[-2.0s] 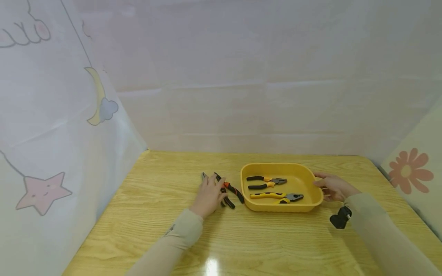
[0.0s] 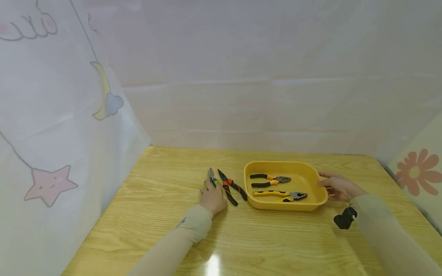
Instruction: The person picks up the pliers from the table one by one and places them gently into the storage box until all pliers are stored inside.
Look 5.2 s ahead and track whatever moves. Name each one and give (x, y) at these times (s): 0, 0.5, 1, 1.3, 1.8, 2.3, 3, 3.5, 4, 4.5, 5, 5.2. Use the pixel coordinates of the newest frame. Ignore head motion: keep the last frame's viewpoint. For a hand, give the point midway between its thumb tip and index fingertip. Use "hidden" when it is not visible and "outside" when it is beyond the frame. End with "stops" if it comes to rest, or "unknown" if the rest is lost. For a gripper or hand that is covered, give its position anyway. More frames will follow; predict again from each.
green and yellow pliers: (213, 182) (214, 181) (213, 180) (212, 180) (212, 180) (212, 180) (209, 173) (208, 169) (215, 167) (224, 168) (234, 169) (236, 169)
left hand: (226, 193) (226, 187) (223, 186) (223, 186) (222, 185) (222, 186) (218, 182) (217, 178) (220, 176) (230, 177) (240, 178) (242, 178)

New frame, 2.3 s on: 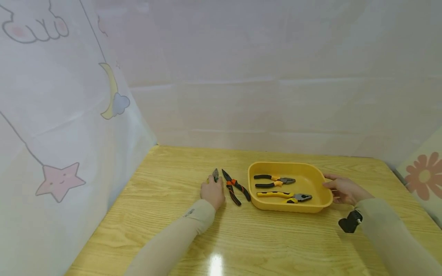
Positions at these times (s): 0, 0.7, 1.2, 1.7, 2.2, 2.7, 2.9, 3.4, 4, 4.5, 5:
green and yellow pliers: (215, 179) (213, 172) (212, 168) (219, 167) (227, 167) (237, 168) (239, 169) (244, 170) (251, 175) (257, 176) (262, 178)
left hand: (226, 186) (222, 182) (221, 178) (224, 176) (233, 177) (243, 178) (245, 178) (249, 180) (254, 185) (258, 186) (262, 186)

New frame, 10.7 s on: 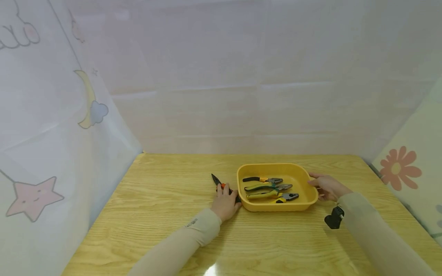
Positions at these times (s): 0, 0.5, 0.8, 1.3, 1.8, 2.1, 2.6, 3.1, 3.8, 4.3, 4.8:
red and black needle-nose pliers: (223, 187) (221, 188) (220, 189) (221, 188) (220, 187) (220, 185) (219, 181) (220, 177) (230, 172) (243, 169) (249, 169)
left hand: (244, 198) (240, 200) (238, 196) (234, 195) (231, 197) (230, 196) (226, 192) (226, 189) (236, 184) (249, 179) (256, 179)

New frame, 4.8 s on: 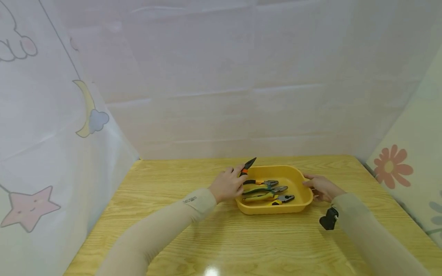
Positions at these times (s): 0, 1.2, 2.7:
red and black needle-nose pliers: (244, 171) (258, 179) hidden
left hand: (251, 181) (260, 188) unknown

